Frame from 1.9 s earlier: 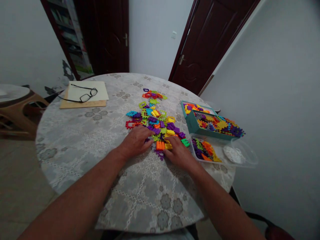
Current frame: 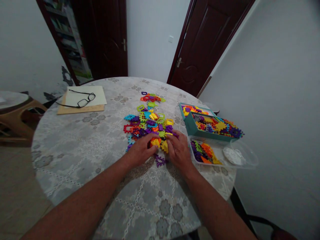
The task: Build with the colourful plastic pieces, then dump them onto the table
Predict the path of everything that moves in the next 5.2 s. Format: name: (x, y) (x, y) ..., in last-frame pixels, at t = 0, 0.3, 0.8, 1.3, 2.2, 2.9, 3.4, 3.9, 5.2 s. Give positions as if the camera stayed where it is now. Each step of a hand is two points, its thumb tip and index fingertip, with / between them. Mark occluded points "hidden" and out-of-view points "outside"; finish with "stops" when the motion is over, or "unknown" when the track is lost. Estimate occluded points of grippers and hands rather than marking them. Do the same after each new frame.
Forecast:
bunch of orange and yellow blocks: (156, 143) (157, 143) (165, 144) (172, 142) (203, 108) hidden hidden hidden hidden
green ribbed block: (185, 145) (185, 145) (185, 145) (185, 145) (185, 145) (179, 146) (175, 147) (177, 140) (176, 157)
blue ribbed block: (179, 148) (179, 148) (179, 148) (179, 148) (179, 148) (179, 148) (170, 152) (160, 157) (160, 148)
small purple ribbed block: (181, 137) (181, 137) (181, 137) (181, 137) (181, 137) (181, 137) (181, 137) hidden (171, 153)
left hand: (156, 146)/(161, 140) (157, 147)/(161, 141) (160, 151)/(164, 142) (161, 153)/(168, 139) (160, 156)/(163, 149) (165, 170)/(169, 162) (157, 154)/(159, 154) (158, 153)/(159, 152) (159, 153)/(162, 143)
right hand: (169, 142)/(165, 136) (169, 143)/(166, 139) (169, 143)/(166, 137) (162, 147)/(161, 143) (199, 105)/(204, 104) (183, 148)/(179, 141) (173, 153)/(168, 148) (176, 144)/(176, 140) (172, 157)/(170, 151)

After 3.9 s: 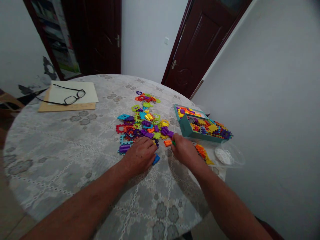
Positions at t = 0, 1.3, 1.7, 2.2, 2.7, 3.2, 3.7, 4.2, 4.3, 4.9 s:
green ribbed block: (174, 142) (173, 159) (166, 164) (199, 112) hidden hidden hidden hidden hidden hidden
blue ribbed block: (156, 159) (156, 150) (158, 151) (196, 108) hidden hidden hidden hidden hidden hidden
small purple ribbed block: hidden (168, 154) (166, 150) (201, 107) hidden hidden hidden hidden hidden hidden
bunch of purple blocks: (167, 132) (167, 132) (167, 132) (167, 132) (167, 132) (167, 132) (165, 132) (163, 132) (163, 132) (161, 140)
left hand: (155, 155)/(155, 154) (156, 155)/(159, 145) (161, 159)/(161, 148) (154, 148)/(156, 141) (150, 144)/(152, 139) (151, 143)/(152, 140) (149, 142)/(150, 139) (149, 143)/(150, 141) stops
right hand: (172, 146)/(172, 141) (168, 158)/(166, 152) (158, 155)/(160, 147) (194, 110)/(196, 107) (194, 104)/(196, 103) (179, 132)/(175, 128) (173, 142)/(168, 136) (168, 132)/(165, 131) (167, 127)/(165, 127) (166, 130)/(166, 129)

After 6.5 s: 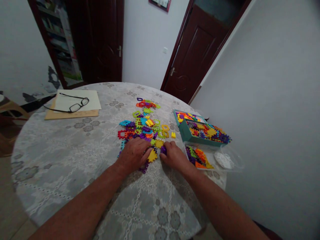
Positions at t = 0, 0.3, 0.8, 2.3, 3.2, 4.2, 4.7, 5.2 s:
bunch of purple blocks: (163, 150) (161, 151) (160, 150) (172, 149) (159, 158) (203, 106) hidden hidden
left hand: (151, 149)/(151, 148) (151, 149)/(151, 149) (151, 150)/(151, 151) (151, 150)/(151, 150) (153, 159)/(151, 160) (152, 154)/(155, 154) unknown
right hand: (162, 154)/(164, 148) (162, 155)/(163, 151) (161, 153)/(159, 147) (169, 152)/(171, 145) (159, 164)/(157, 152) (196, 109)/(199, 107) unknown

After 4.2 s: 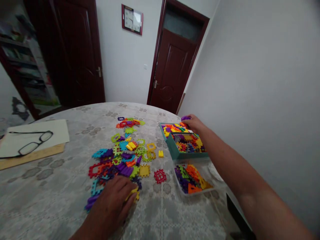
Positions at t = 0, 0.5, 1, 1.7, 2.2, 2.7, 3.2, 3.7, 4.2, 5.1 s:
yellow ribbed block: (161, 153) (161, 153) (161, 153) (158, 157) (156, 159) hidden hidden hidden hidden hidden
purple ribbed block: (127, 171) (127, 171) (127, 171) (127, 171) (127, 171) (127, 172) (133, 175) (140, 179) (183, 127) hidden

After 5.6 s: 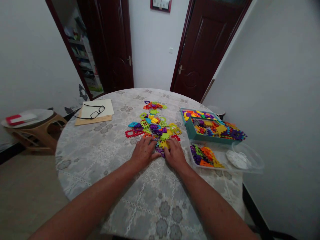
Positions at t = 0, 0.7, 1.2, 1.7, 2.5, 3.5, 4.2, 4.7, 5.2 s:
yellow square toothed tile: (163, 144) (162, 148) (166, 146) (161, 150) (162, 153) (160, 151) (219, 126) (216, 127) (216, 127)
light blue toothed tile: hidden (150, 145) (143, 150) (148, 150) (143, 151) (160, 147) (222, 122) hidden hidden
long purple ribbed block: hidden hidden hidden hidden (137, 152) (146, 142) (142, 140) (141, 139) (139, 140)
left hand: (159, 153)/(157, 144) (148, 150)/(148, 146) (144, 140)/(145, 141) (149, 145)/(152, 145) (141, 158)/(144, 149) (152, 144)/(151, 146) (146, 142)/(145, 139) (146, 141)/(146, 137) (142, 139)/(144, 134)
right hand: (166, 147)/(165, 141) (165, 150)/(164, 141) (170, 144)/(169, 141) (165, 149)/(163, 144) (166, 152)/(164, 146) (164, 153)/(161, 147) (224, 125)/(226, 122) (172, 145)/(169, 141) (163, 143)/(163, 138)

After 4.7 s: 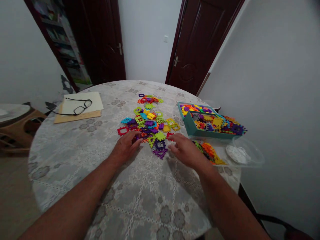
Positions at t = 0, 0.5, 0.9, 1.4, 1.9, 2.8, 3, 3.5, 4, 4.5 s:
lime green square toothed tile: (161, 136) (161, 137) (147, 153) (142, 151) (142, 159) (142, 159) (142, 159) (142, 159) (142, 159) (143, 157)
dark purple square frame tile: (160, 145) (160, 145) (159, 145) (157, 145) (164, 147) (165, 142) (164, 144) (163, 153) (159, 149) (205, 132)
left hand: (142, 139)/(142, 135) (138, 137)/(139, 132) (147, 147)/(149, 144) (142, 141)/(143, 143) (138, 141)/(139, 139) (133, 143)/(135, 137) (133, 142)/(137, 134) (131, 142)/(137, 135) (146, 149)/(149, 144) (146, 157)/(147, 150)
right hand: (172, 143)/(168, 138) (161, 141)/(161, 135) (152, 146)/(148, 149) (153, 147)/(153, 140) (168, 139)/(163, 137) (166, 141)/(166, 139) (165, 142)/(164, 140) (164, 151)/(160, 149) (163, 145)/(158, 141) (206, 135)/(203, 130)

